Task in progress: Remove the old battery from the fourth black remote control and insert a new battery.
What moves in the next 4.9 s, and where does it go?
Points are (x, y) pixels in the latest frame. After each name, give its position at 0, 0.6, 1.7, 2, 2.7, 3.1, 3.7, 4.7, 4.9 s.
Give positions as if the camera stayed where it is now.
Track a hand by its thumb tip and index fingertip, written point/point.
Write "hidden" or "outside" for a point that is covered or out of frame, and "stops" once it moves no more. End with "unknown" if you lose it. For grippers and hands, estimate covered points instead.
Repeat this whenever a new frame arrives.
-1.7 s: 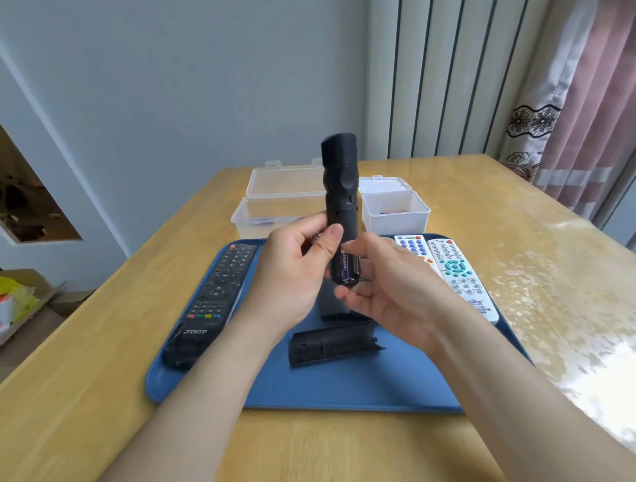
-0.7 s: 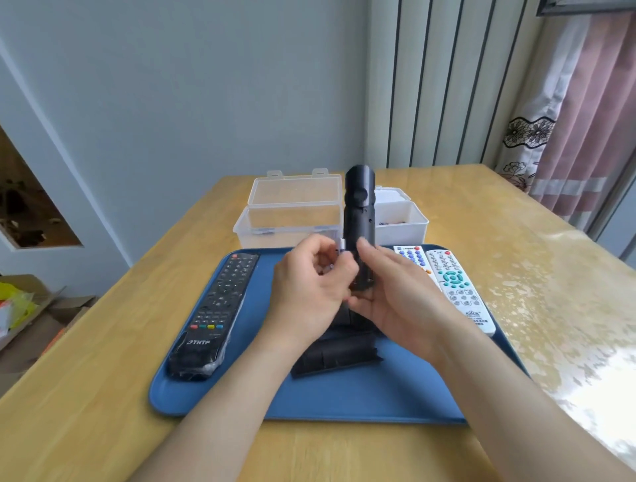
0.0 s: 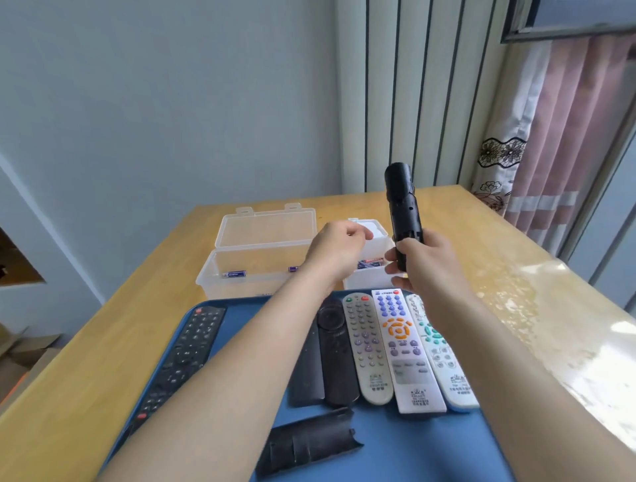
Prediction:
slim black remote control: (404, 217) (341, 230) (328, 240) (325, 239) (314, 239) (317, 243) (315, 228) (343, 287) (329, 297)
purple AAA battery: hidden hidden hidden hidden hidden hidden (262, 241) (309, 314) (314, 314)
purple AAA battery: hidden hidden hidden hidden hidden hidden (259, 254) (266, 323) (268, 344)
left hand: (358, 229)/(377, 237) (277, 263)/(287, 277) (302, 273)/(299, 274) (297, 267)/(290, 290) (312, 267)/(307, 285) (296, 275)/(303, 272) (258, 232)/(270, 217) (308, 308)/(319, 308) (323, 318)/(324, 300)
right hand: (402, 247)/(391, 238) (344, 253)/(332, 244) (328, 259)/(319, 250) (327, 259)/(318, 248) (322, 268)/(309, 256) (323, 264)/(312, 254) (316, 241)/(308, 239) (322, 317)/(328, 304) (352, 282)/(311, 298)

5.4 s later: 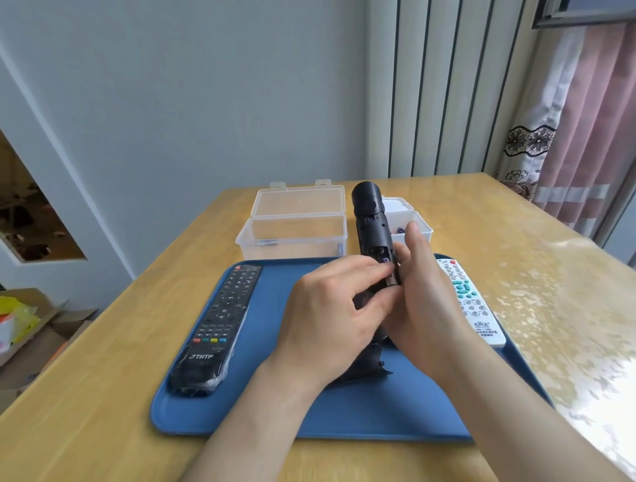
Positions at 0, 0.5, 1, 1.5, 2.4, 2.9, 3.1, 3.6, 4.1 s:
slim black remote control: (376, 238) (353, 235) (340, 229) (375, 236) (350, 246) (361, 238) (374, 237) (339, 244) (339, 262)
purple AAA battery: (361, 256) (366, 264) (355, 263) (383, 262) (364, 276) (367, 265) (379, 262) (355, 271) (360, 288)
purple AAA battery: (315, 272) (317, 272) (321, 276) (325, 279) (345, 262) (357, 266) (354, 268) (349, 273) (354, 291)
left hand: (397, 283)/(394, 260) (383, 287)/(350, 235) (376, 295)/(351, 241) (328, 269)/(343, 247) (352, 270)/(346, 248) (364, 272)/(361, 242) (366, 269)/(374, 251) (345, 260)/(328, 254) (348, 281)/(321, 261)
right hand: (404, 225)/(356, 242) (371, 241)/(339, 249) (348, 265)/(322, 255) (374, 259)/(356, 247) (362, 265)/(341, 250) (366, 259)/(341, 250) (374, 255)/(351, 253) (349, 275)/(332, 252) (348, 295)/(329, 278)

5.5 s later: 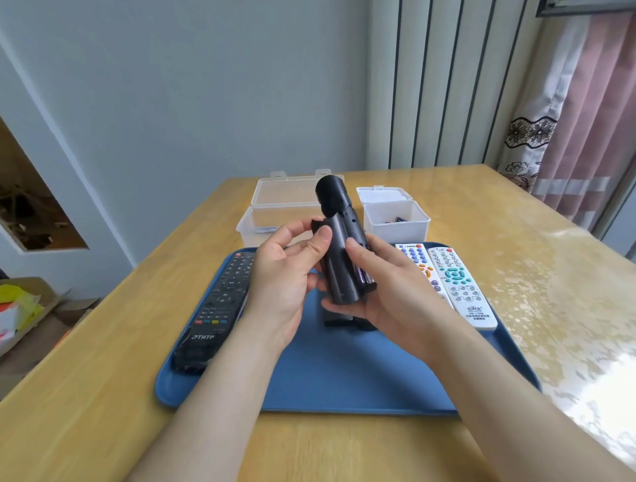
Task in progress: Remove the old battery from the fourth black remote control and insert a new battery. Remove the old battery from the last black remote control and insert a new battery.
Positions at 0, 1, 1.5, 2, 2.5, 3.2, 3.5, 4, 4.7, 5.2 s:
slim black remote control: (346, 235) (359, 241) (366, 253) (347, 250) (333, 256) (291, 287) (303, 284) (293, 293) stops
curved black battery cover: (337, 261) (365, 269) (369, 276) (352, 270) (348, 276) hidden hidden hidden hidden hidden
large plastic-wrapped black remote: (217, 310) (217, 310) (217, 310) (217, 310) (217, 310) (217, 310) (217, 310) (219, 303) (305, 259) (330, 263)
flat black battery cover: hidden hidden hidden hidden hidden hidden hidden hidden (330, 293) (353, 303)
left hand: (330, 230)/(328, 222) (383, 298)/(368, 221) (399, 305)/(379, 233) (390, 324)/(340, 195) (384, 319)/(370, 239) (292, 266)/(289, 246) (310, 283)/(309, 258) (246, 290)/(258, 256) (293, 224)/(304, 224) (334, 226)/(341, 209)
right hand: (341, 244)/(326, 239) (352, 251)/(343, 257) (359, 264)/(347, 259) (338, 266)/(324, 255) (335, 264)/(325, 273) (324, 297)/(323, 293) (319, 319)/(316, 297) (322, 293)/(308, 275) (319, 253)/(293, 269) (340, 274)/(318, 290)

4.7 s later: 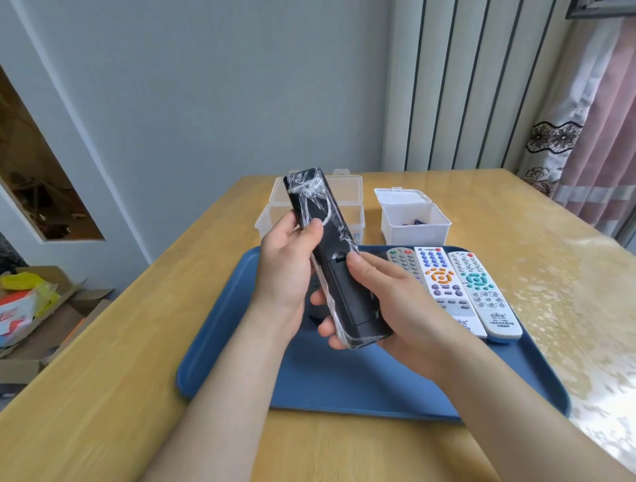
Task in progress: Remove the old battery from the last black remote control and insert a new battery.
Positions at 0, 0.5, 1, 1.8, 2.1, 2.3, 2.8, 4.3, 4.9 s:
large plastic-wrapped black remote: (336, 258) (365, 264) (413, 241) (420, 227) (409, 250) (394, 248) (401, 241) (334, 203) (385, 193)
flat black battery cover: (355, 293) (380, 304) (406, 284) (400, 275) (303, 228) (294, 248) (268, 308) stops
purple AAA battery: hidden hidden hidden hidden (389, 272) (385, 275) (388, 273) (351, 246) (377, 268)
left hand: (317, 223)/(327, 224) (360, 227)/(366, 210) (413, 300)/(422, 229) (408, 295)/(394, 251) (315, 229)/(325, 208) (274, 279)/(293, 265) (403, 286)/(405, 251) (344, 225)/(344, 216) (387, 251)/(384, 216)
right hand: (344, 253)/(316, 268) (364, 275)/(344, 290) (410, 262)/(371, 249) (401, 251)/(372, 238) (394, 235)/(382, 241) (396, 223)/(368, 242) (418, 209)/(368, 230) (369, 262)/(343, 239) (383, 250)/(354, 253)

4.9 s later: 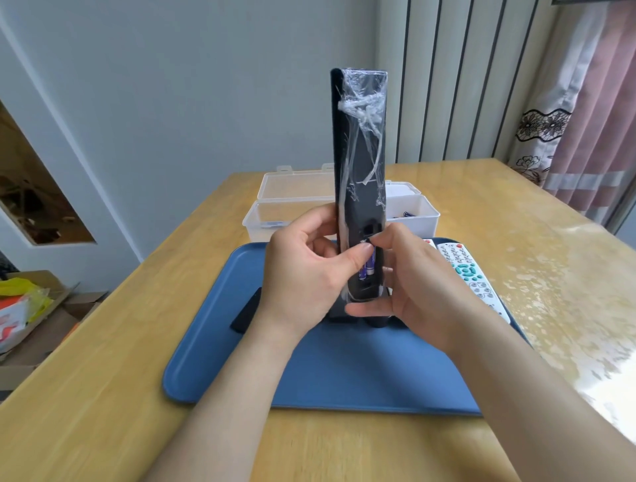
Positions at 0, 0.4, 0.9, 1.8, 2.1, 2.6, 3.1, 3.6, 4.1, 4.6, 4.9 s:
large plastic-wrapped black remote: (361, 186) (326, 220) (374, 248) (377, 271) (374, 268) (371, 266) (362, 273) (361, 290) (365, 292) stops
purple AAA battery: (362, 262) (353, 256) (398, 194) (386, 212) (382, 210) (378, 209) (364, 212) (340, 222) stops
left hand: (371, 245)/(367, 210) (327, 218)/(267, 165) (405, 256)/(376, 238) (408, 255)/(380, 247) (404, 253)/(377, 248) (399, 249)/(376, 243) (333, 214)/(319, 202) (323, 207)/(321, 199) (320, 206)/(325, 193) (319, 205)/(327, 191) (323, 205)/(330, 190)
right hand: (368, 244)/(340, 248) (350, 256)/(339, 237) (386, 176)/(380, 165) (373, 201)/(361, 196) (367, 196)/(355, 201) (364, 196)/(347, 193) (364, 189)/(338, 187) (351, 192)/(316, 208) (349, 192)/(319, 213) (350, 191)/(317, 210) (351, 192)/(316, 203)

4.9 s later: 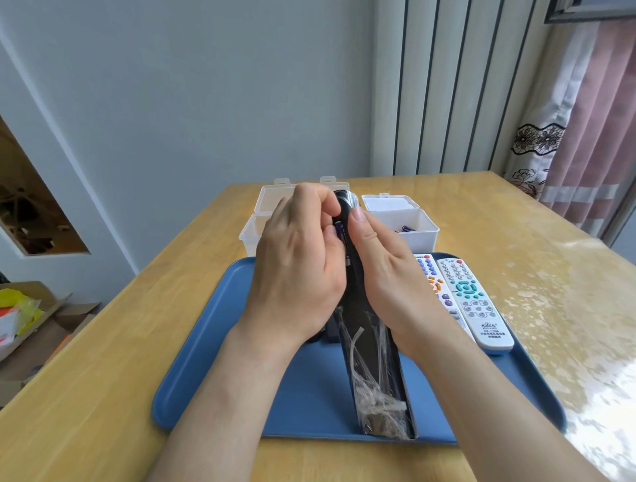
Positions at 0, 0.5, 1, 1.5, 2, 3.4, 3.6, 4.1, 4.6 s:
large plastic-wrapped black remote: (367, 313) (366, 310) (376, 312) (382, 315) (372, 312) (377, 304) (372, 303) (375, 311) (371, 311)
purple AAA battery: (343, 241) (349, 242) (354, 249) (352, 252) (351, 245) (373, 243) (368, 244) (367, 239) (287, 231)
left hand: (322, 223)/(329, 208) (333, 228)/(331, 202) (354, 259)/(356, 216) (350, 259)/(348, 237) (339, 246)/(331, 201) (373, 240)/(361, 193) (366, 241)/(350, 197) (376, 253)/(364, 209) (288, 226)/(289, 218)
right hand: (351, 210)/(315, 221) (358, 211)/(323, 226) (368, 210)/(333, 237) (364, 212)/(334, 245) (367, 214)/(338, 247) (360, 217)/(345, 221) (358, 225)/(343, 232) (366, 227)/(336, 229) (353, 228)/(330, 215)

